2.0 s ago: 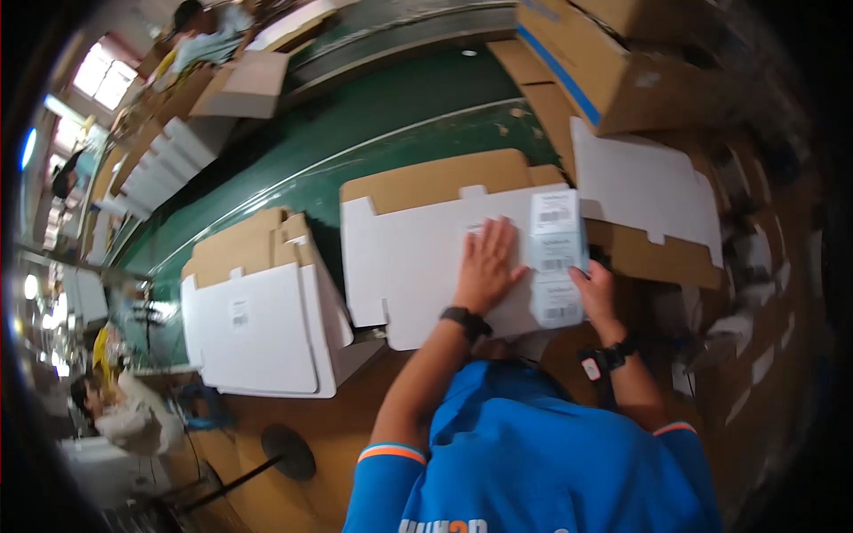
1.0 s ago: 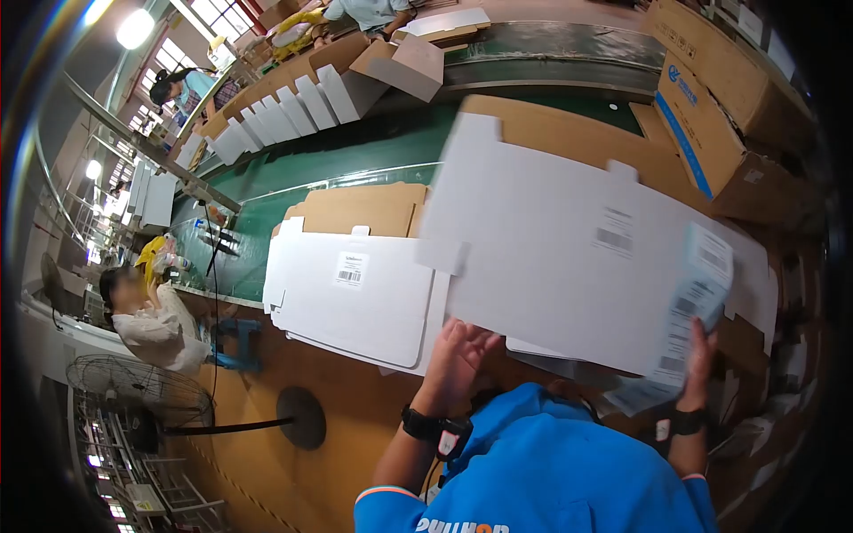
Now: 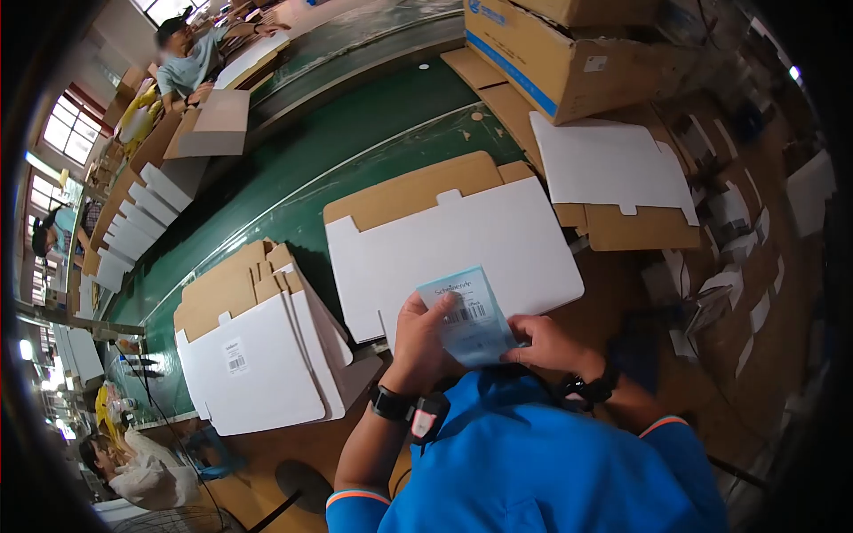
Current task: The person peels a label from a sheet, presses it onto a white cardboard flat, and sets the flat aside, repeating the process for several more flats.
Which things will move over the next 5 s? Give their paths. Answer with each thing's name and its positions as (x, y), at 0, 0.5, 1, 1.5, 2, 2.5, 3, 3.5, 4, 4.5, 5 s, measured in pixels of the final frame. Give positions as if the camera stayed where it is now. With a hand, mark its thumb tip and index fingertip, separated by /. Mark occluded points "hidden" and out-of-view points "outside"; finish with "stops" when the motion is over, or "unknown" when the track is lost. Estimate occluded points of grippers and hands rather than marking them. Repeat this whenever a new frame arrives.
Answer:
blue-backed barcode label sheet: (468, 317) (507, 302) (485, 293) (469, 289) (475, 288) (478, 275) (477, 274) (479, 274) (485, 281) (489, 288) (490, 290)
white barcode label: (457, 301) (502, 296) (477, 278) (459, 269) (467, 264) (465, 238) stops
left hand: (450, 296)/(454, 289) (503, 294)/(499, 288) (473, 274)/(471, 270) (458, 262)/(457, 263) (466, 258)/(465, 260) (445, 278)/(445, 268) (450, 270)/(450, 254) (462, 266)/(460, 246) (471, 261)/(463, 236) (477, 251)/(467, 226) (477, 253)/(468, 229)
right hand: (503, 352)/(497, 325) (514, 287)/(514, 287) (492, 289)/(496, 293) (477, 291)/(477, 293) (486, 279)/(484, 283) (480, 253)/(480, 260) (480, 253)/(479, 261) (480, 252)/(480, 261) (479, 252)/(481, 262) stops

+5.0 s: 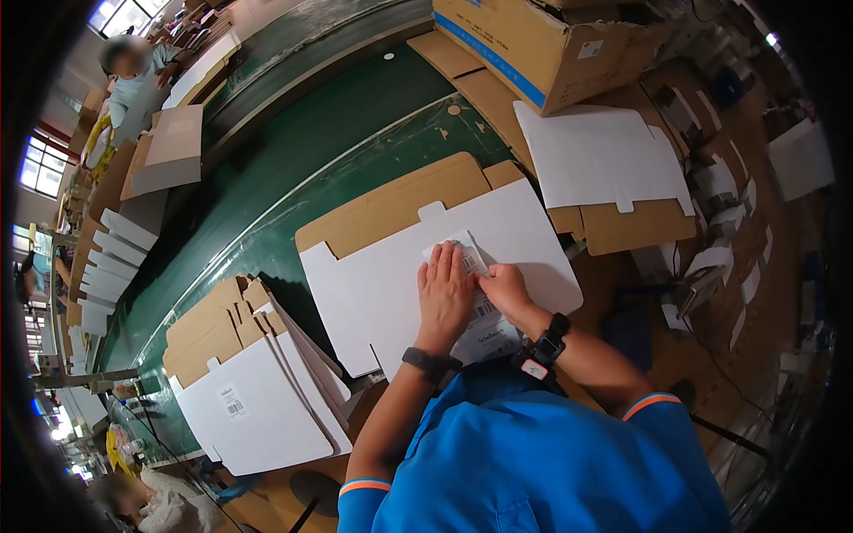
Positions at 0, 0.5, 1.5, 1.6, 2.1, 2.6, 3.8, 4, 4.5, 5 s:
white cardboard flat: (433, 263) (433, 263) (433, 263) (433, 263) (433, 263) (435, 269) (255, 378) (247, 385) stops
blue-backed barcode label sheet: (485, 309) (484, 311) (559, 276) (542, 258) (539, 259) (555, 249) (380, 365) (429, 362) (526, 337) (514, 345)
white barcode label: (458, 255) (452, 254) (458, 263) (458, 263) (458, 263) (457, 261) (250, 376) (240, 393) stops
white barcode label: hidden hidden (564, 223) (530, 212) (525, 216) (540, 207) (351, 330) (412, 332) (523, 331) (506, 333)
white barcode label: hidden hidden (558, 266) (544, 262) (541, 260) (556, 252) hidden hidden hidden hidden
left hand: (469, 276)/(457, 250) (471, 273)/(461, 246) (523, 291)/(493, 250) (514, 289)/(486, 249) (502, 292)/(481, 256) (369, 366)/(344, 362) (240, 459)/(230, 470) (292, 419)/(275, 394) (520, 335)/(514, 322) (504, 339)/(501, 338)
right hand: (472, 273)/(478, 283) (474, 272)/(479, 281) (565, 288)/(560, 282) (557, 278)/(555, 271) (553, 275)/(554, 269) (570, 268)/(572, 261) (407, 388)/(398, 375) (450, 386)/(444, 370) (541, 349)/(536, 318) (519, 331)/(524, 329)

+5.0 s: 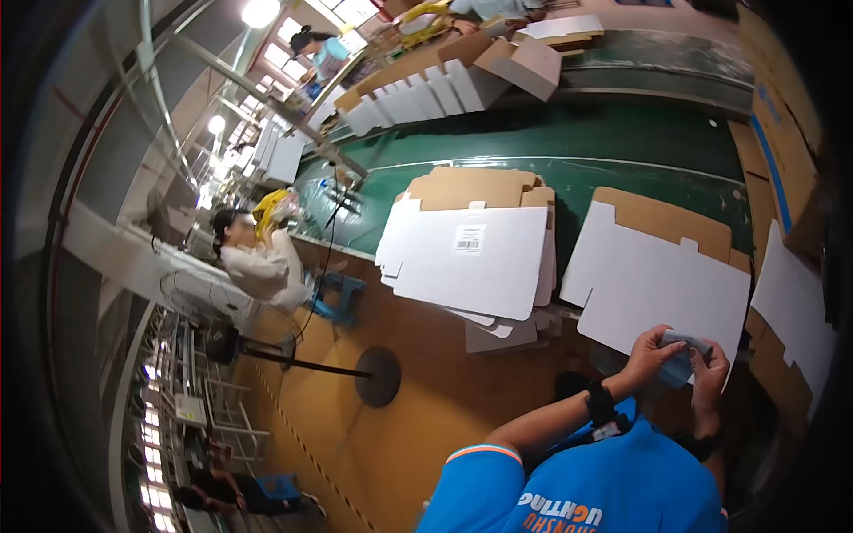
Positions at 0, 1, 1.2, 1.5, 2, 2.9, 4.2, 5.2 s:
blue-backed barcode label sheet: (681, 357) (659, 339) (647, 323) (639, 319) (660, 329) (674, 337) (664, 330) (676, 317)
white barcode label: (684, 344) (665, 322) (653, 303) (642, 299) (664, 314) (678, 328) (666, 319) (682, 296)
white barcode label: hidden hidden hidden hidden hidden (663, 355) hidden (671, 336)
left hand: (681, 345)/(678, 346) (660, 318)/(663, 313) (644, 296)/(646, 290) (641, 302)/(637, 299) (660, 306)/(660, 308) (584, 251)/(573, 242) (668, 308)/(667, 312) (668, 289)/(670, 298)
right hand: (692, 349)/(694, 354) (669, 322)/(669, 320) (650, 321)/(651, 316) (645, 317)/(645, 319) (665, 334)/(666, 337) (685, 334)/(682, 336) (669, 339)/(670, 345) (687, 313)/(683, 322)

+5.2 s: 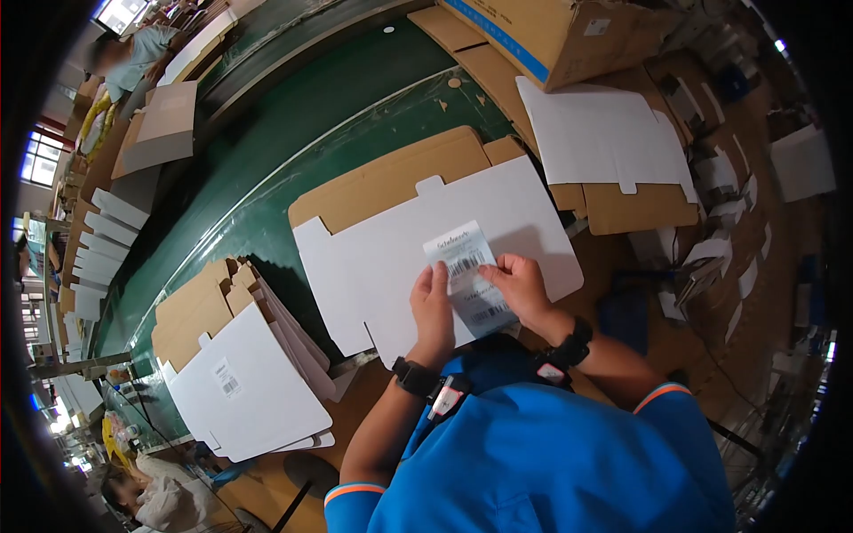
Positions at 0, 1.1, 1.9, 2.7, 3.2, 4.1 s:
blue-backed barcode label sheet: (471, 280) (469, 273) (475, 277) (480, 285) (485, 292) (574, 318)
white barcode label: (460, 255) (451, 235) (451, 232) (453, 231) (452, 226) (456, 236)
white barcode label: (482, 302) (472, 282) (477, 281) (482, 284) (503, 295) (546, 319)
left hand: (437, 266)/(447, 263) (441, 277)/(439, 260) (454, 261)/(452, 236) (462, 254)/(455, 226) (471, 243)/(455, 216) (503, 295)/(478, 250)
right hand: (479, 268)/(482, 277) (470, 243)/(473, 251) (470, 242)/(474, 252) (470, 242)/(476, 254) (471, 242)/(477, 249) (616, 293)/(606, 292)

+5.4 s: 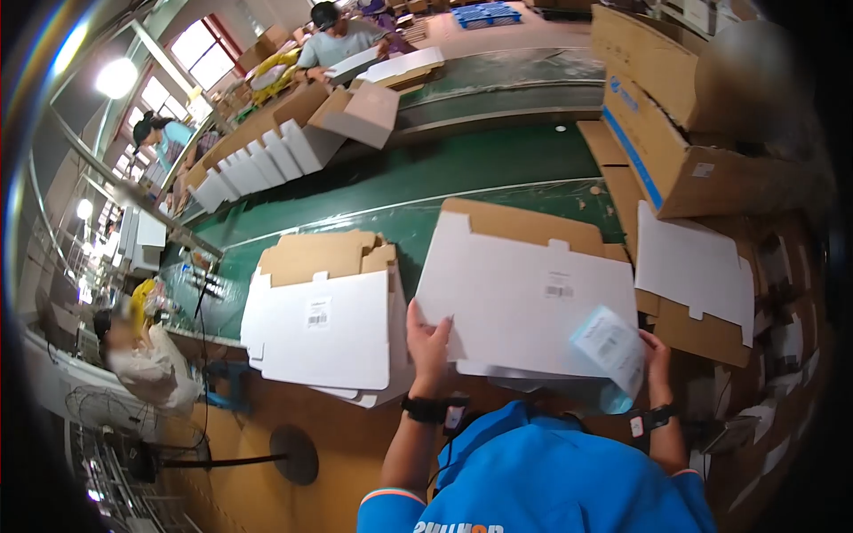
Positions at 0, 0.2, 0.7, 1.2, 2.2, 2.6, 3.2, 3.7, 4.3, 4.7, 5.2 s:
white cardboard flat: (529, 293) (462, 306) (343, 322) stops
blue-backed barcode label sheet: (610, 354) (587, 391) (500, 401) (551, 381) (566, 369) (562, 345) (559, 342) (565, 352) (565, 356) (550, 346) (548, 347)
white barcode label: (560, 285) (488, 294) (345, 321) (338, 319) stops
white barcode label: (604, 340) (580, 387) (479, 394) (532, 361) (565, 366) (561, 335) (558, 329) (564, 338) (565, 336) (552, 327) (549, 330)
left hand: (445, 321)/(415, 302) (356, 320)/(328, 300) (236, 346)/(232, 338) (520, 374)/(537, 380) (560, 370)/(557, 352) (558, 335)/(558, 329) (558, 326)/(556, 322) (567, 334)/(563, 330) (565, 337)/(563, 333) (547, 324)/(548, 326) (543, 322)/(545, 325)
right hand: (638, 339)/(637, 330) (611, 353)/(603, 353) (543, 363)/(540, 366) (594, 366)/(591, 365) (577, 366)/(583, 347) (570, 350)/(573, 352) (568, 341)/(573, 350) (570, 351)/(572, 360) (576, 351)/(574, 360) (557, 348)/(558, 353) (559, 346)/(558, 355)

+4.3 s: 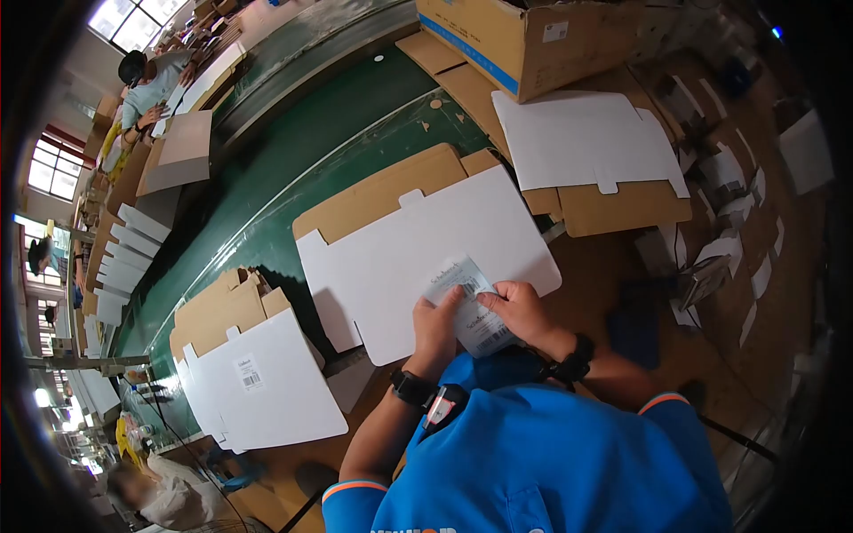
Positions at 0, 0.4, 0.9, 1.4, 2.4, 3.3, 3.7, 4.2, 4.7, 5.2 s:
blue-backed barcode label sheet: (471, 306) (449, 302) (448, 304) (447, 293) (453, 278) (451, 278) (458, 287) (456, 291) (518, 316) (508, 237)
white barcode label: (458, 285) (438, 281) (437, 284) (435, 273) (431, 242) (429, 239) (426, 237) (427, 236) (435, 238) (435, 238)
left hand: (458, 288)/(457, 281) (433, 282)/(437, 281) (427, 280)/(433, 281) (412, 272)/(426, 273) (405, 292)/(407, 284) (417, 276)/(415, 257) (436, 257)/(430, 233) (435, 248)/(429, 227) (445, 274)/(431, 236) unknown
right hand: (479, 296)/(483, 304) (457, 302)/(463, 304) (457, 298)/(463, 306) (458, 282)/(467, 297) (449, 249)/(453, 262) (448, 247)/(454, 260) (449, 248)/(454, 259) (448, 260)/(460, 272) (543, 338)/(540, 336) (531, 244)/(529, 241)

